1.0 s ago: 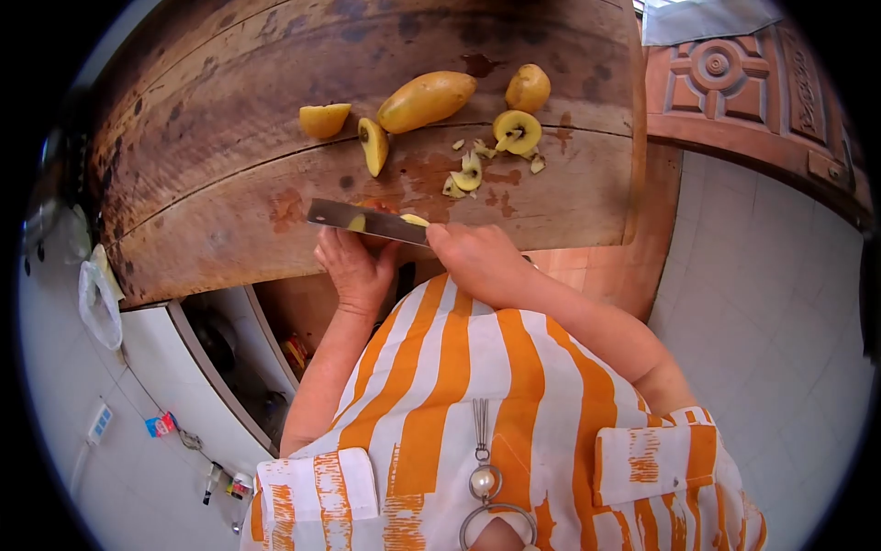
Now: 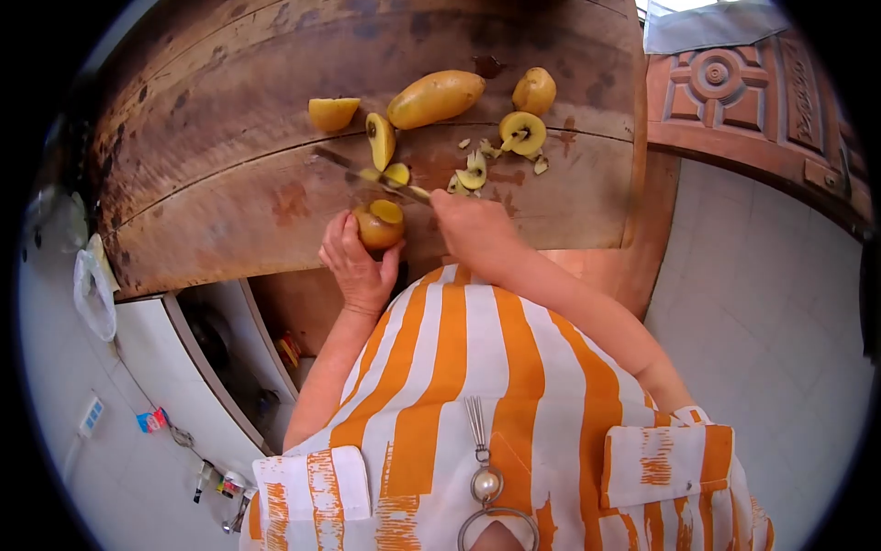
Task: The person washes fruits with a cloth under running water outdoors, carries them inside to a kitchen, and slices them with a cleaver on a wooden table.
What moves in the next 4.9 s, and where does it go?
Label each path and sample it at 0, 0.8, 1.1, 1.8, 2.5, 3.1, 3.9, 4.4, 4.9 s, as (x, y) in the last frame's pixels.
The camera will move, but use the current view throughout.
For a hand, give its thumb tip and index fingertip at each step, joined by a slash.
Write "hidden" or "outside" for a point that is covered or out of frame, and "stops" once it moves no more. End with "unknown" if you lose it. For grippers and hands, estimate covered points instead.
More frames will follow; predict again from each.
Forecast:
steel cleaver: (374, 176) (355, 220) (358, 202) (441, 204) (587, 193) (601, 191) (568, 169) (526, 216) (460, 224)
large cut yellow fruit piece: (380, 225) (380, 217) (384, 230) (296, 165) (294, 174) stops
small oval yellow fruit piece: (534, 91) (534, 91) (534, 91) (534, 91) (541, 88) (528, 62) (442, 179) (411, 212) (409, 228)
small yellow fruit end slice: (396, 175) (417, 130) stops
left hand: (399, 242)/(358, 212) (398, 242)/(360, 208) (399, 244)/(360, 214) (321, 170)/(270, 162) (551, 141)/(564, 96) (544, 54)/(575, 60) (439, 169)/(446, 160) (416, 212)/(409, 189) (427, 238)/(402, 216)
right hand: (453, 220)/(455, 217) (436, 238)/(432, 230) (441, 225)/(441, 221) (519, 226)/(517, 222) (610, 247)/(615, 250) (622, 241)/(628, 244) (599, 213)/(605, 213) (561, 227)/(567, 224) (530, 245)/(531, 242)

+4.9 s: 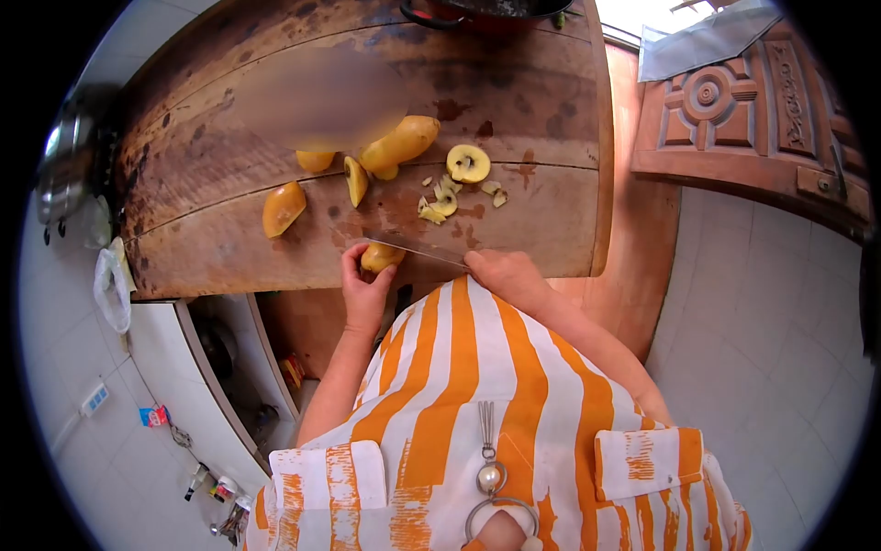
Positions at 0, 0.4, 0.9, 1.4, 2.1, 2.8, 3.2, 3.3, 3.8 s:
steel cleaver: (416, 252) (406, 254) (398, 247) (401, 230) (392, 265) (361, 252) (367, 243) (376, 234) (382, 270)
round fruit slice with dark center: hidden hidden (394, 237) (403, 206) stops
pale round fruit slice: hidden hidden hidden hidden hidden (379, 239) (383, 227) (383, 212) (384, 200)
right hand: (481, 271)/(481, 268) (474, 275)/(477, 273) (462, 270)/(462, 264) (461, 267)/(467, 261) (460, 279)/(463, 273) (435, 273)/(430, 262) (433, 257)/(430, 253) (437, 254)/(435, 250) (459, 281)/(454, 277)

